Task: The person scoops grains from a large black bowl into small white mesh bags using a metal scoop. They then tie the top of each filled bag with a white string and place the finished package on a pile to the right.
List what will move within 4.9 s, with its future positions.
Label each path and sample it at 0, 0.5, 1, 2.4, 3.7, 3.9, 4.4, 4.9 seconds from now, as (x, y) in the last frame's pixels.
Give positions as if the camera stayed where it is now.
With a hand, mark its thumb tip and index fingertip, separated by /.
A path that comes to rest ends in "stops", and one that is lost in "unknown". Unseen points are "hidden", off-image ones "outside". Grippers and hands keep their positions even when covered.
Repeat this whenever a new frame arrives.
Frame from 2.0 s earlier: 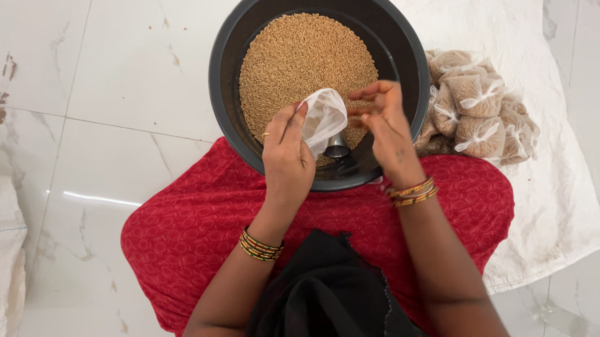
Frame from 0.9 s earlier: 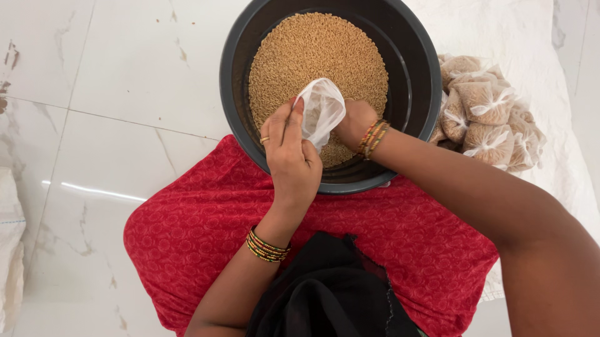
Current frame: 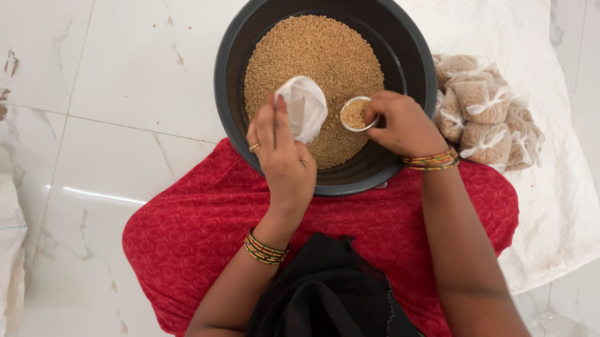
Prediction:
small steel cup: (357, 114) (344, 125) (336, 130) (351, 122) (361, 127) (340, 158) stops
small translucent white bag: (302, 109) (327, 124) (322, 124) (295, 117) (322, 127) (323, 128) (336, 140) (360, 138)
left hand: (288, 143)/(279, 97) (313, 146)/(316, 105) (306, 142)/(314, 102) (286, 133)/(270, 94) (301, 141)/(308, 98) (302, 143)/(312, 100) (315, 149)/(335, 130) (345, 160)/(336, 146)
right hand: (369, 129)/(371, 120) (343, 148)/(343, 121) (339, 141)/(321, 123) (354, 140)/(357, 133) (364, 145)/(358, 114) (370, 150)/(356, 128) (348, 137)/(336, 127) (369, 125)/(363, 125)

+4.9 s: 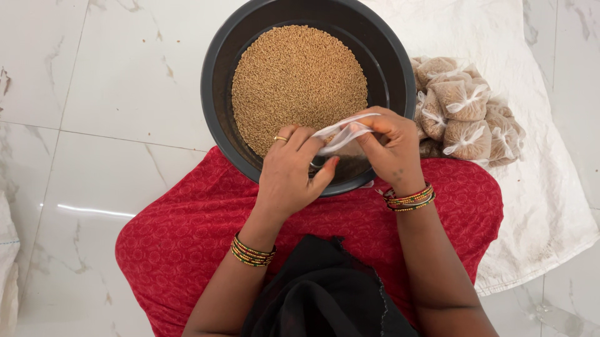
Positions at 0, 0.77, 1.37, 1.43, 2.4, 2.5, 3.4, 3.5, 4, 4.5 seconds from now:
small translucent white bag: (344, 139) (334, 155) (327, 150) (326, 148) (331, 163) (332, 166) (320, 157) (319, 157) (327, 152) (332, 154)
left hand: (331, 161)/(322, 148) (300, 152)/(325, 133) (296, 148)/(307, 135) (297, 145)/(305, 134) (328, 150)/(324, 147) (329, 153)/(325, 147) (313, 139)/(312, 135) (312, 139)/(311, 134) (319, 153)/(314, 136) (325, 155)/(323, 142)
right hand: (353, 125)/(347, 126) (360, 131)/(364, 130) (351, 145)/(343, 126) (348, 141)/(341, 126) (333, 160)/(340, 160) (331, 168)/(345, 164) (323, 150)/(327, 141) (322, 150)/(324, 138) (328, 150)/(326, 147) (343, 137)/(337, 150)

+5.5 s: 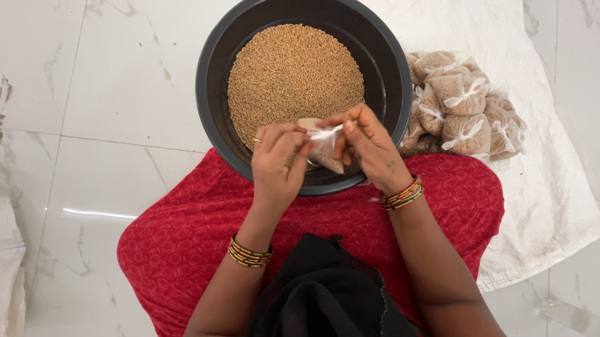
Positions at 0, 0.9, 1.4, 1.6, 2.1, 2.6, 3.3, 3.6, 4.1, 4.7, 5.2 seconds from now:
small translucent white bag: (323, 145) (495, 113) stops
small translucent white bag: hidden (364, 183) (372, 178) (414, 133) (326, 136) (304, 127) (301, 122) (299, 136) (301, 137) (312, 115) (321, 127)
left hand: (309, 143)/(305, 140) (312, 143)/(306, 139) (308, 143)/(303, 138) (310, 143)/(305, 139) (330, 164)/(313, 122) (282, 133)/(287, 123) (291, 137)/(291, 119) (299, 138)/(287, 123) (289, 130)/(281, 130) (266, 123)/(275, 117) (280, 126)/(287, 148)
right hand: (350, 120)/(344, 127) (430, 128)/(435, 123) (379, 171)/(376, 159) (434, 128)/(436, 133) (346, 152)/(352, 154) (418, 115)/(432, 77) (359, 184)/(348, 171) (421, 142)/(415, 135) (318, 145)/(313, 133) (370, 109)/(357, 114) (368, 120)/(367, 112)

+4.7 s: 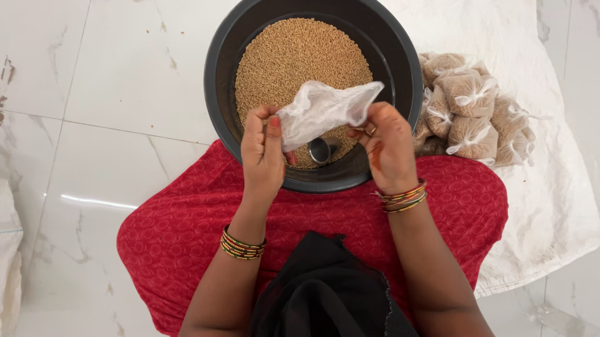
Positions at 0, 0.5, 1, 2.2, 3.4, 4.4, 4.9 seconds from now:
small steel cup: (322, 151) (322, 151) (322, 151) (322, 151) hidden (319, 124) (320, 116)
small translucent white bag: (323, 110) (332, 123) (320, 130) (281, 110) (272, 102) (278, 109) (296, 124)
left hand: (273, 118)/(282, 112) (287, 122)/(293, 144) (309, 134)/(293, 147) (298, 139)/(300, 128) (282, 140)/(274, 104) (293, 144)/(294, 105) (290, 142)/(286, 106)
right hand: (378, 108)/(365, 113) (376, 119)/(374, 111) (354, 124)/(347, 119) (327, 137)/(335, 107) (279, 144)/(268, 134) (320, 142)/(324, 111) (314, 129)/(311, 90)

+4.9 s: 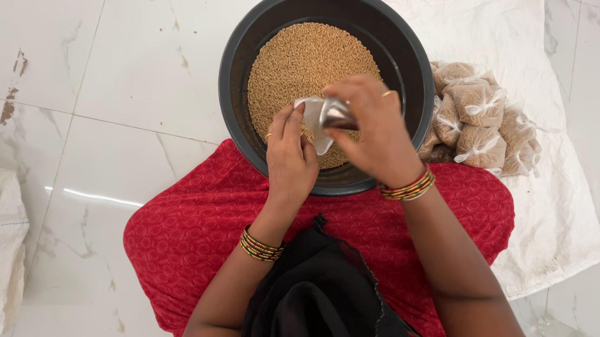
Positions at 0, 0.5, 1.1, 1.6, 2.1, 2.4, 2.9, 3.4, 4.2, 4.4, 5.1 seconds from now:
small steel cup: (338, 115) (324, 127) (312, 136) (346, 122) (317, 114) (359, 108) hidden hidden hidden hidden hidden
small translucent white bag: (313, 123) (308, 119) (294, 111) (302, 117) (308, 125) (310, 122) (321, 136) (345, 127) (344, 141) (348, 147) (342, 146)
left hand: (301, 141)/(298, 105) (295, 139)/(287, 103) (286, 130)/(267, 99) (292, 135)/(283, 99) (296, 139)/(291, 98) (296, 139)/(290, 99) (301, 145)/(315, 117) (333, 157)/(327, 139) (333, 141)/(325, 133) (326, 137)/(322, 134) (315, 138)/(324, 130)
right hand: (327, 129)/(327, 90) (345, 124)/(347, 122) (312, 143)/(306, 129) (349, 147)/(361, 127) (324, 131)/(308, 110) (349, 119)/(357, 87) (337, 152)/(318, 138) (351, 127)/(348, 113) (364, 140)/(352, 137) (371, 128)/(359, 132) (376, 129)/(369, 121)

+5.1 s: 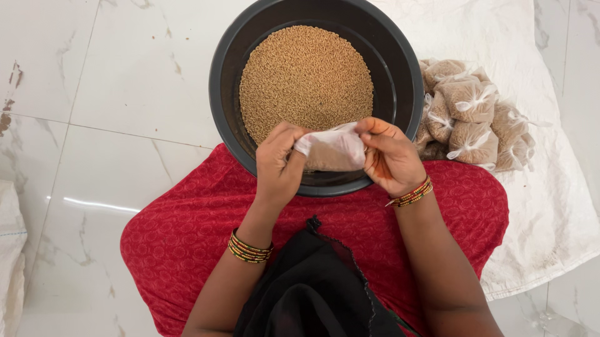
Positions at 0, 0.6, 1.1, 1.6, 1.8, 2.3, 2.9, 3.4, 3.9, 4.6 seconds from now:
small translucent white bag: (332, 149) (329, 151) (327, 134) (333, 160) (330, 160) (322, 163) (330, 155) (335, 153) (331, 152) (330, 143)
left hand: (306, 141)/(313, 134) (310, 144)/(304, 144) (335, 161)/(332, 156) (322, 144)/(320, 140) (318, 140)/(315, 139) (316, 138)/(311, 137) (318, 153)/(315, 137) (328, 155)/(324, 142) (327, 147)/(325, 143) (314, 136)/(309, 132)
right hand: (366, 131)/(359, 123) (350, 146)/(353, 151) (337, 141)/(339, 141) (332, 163)/(344, 158) (332, 155)/(344, 152) (324, 155)/(326, 144) (329, 151)/(326, 148) (343, 141)/(337, 148) (337, 146)/(339, 150) (354, 127)/(355, 129)

